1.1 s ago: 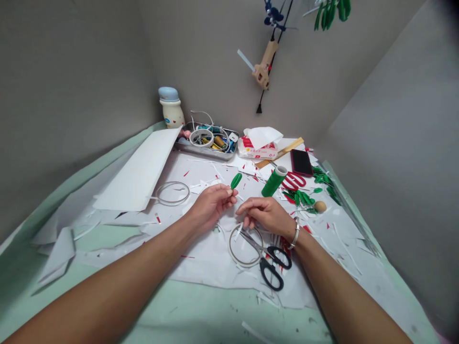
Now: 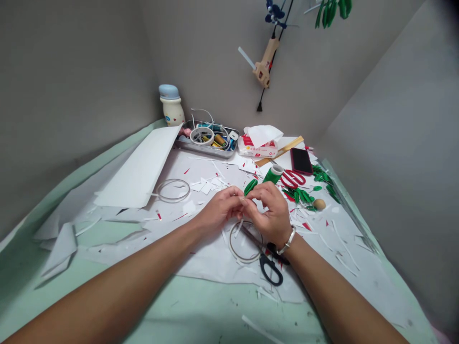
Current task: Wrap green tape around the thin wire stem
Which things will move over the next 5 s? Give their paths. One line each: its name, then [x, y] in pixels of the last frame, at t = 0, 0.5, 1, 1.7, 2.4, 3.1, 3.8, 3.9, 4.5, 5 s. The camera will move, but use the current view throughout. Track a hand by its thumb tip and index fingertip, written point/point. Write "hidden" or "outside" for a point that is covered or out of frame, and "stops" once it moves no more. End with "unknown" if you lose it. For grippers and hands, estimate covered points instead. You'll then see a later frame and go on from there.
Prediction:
green leaf on thin wire stem: [249, 188] [252, 190] [248, 188] [250, 191] [243, 183] [235, 177] [226, 171] [225, 171] [236, 177] [242, 184]
left hand: [248, 201]/[243, 201] [249, 203]/[244, 202] [246, 198]/[241, 198] [246, 199]/[243, 200] [241, 193]/[239, 194] [237, 188]/[233, 189] [228, 180]/[225, 182] [227, 180]/[225, 182] [234, 187]/[231, 188] [239, 191]/[236, 192]
right hand: [246, 201]/[245, 201] [247, 205]/[245, 204] [260, 198]/[261, 206] [254, 190]/[250, 177] [243, 200]/[242, 200] [248, 195]/[242, 192] [257, 198]/[248, 193] [258, 197]/[250, 192] [247, 197]/[245, 180] [244, 196]/[243, 202]

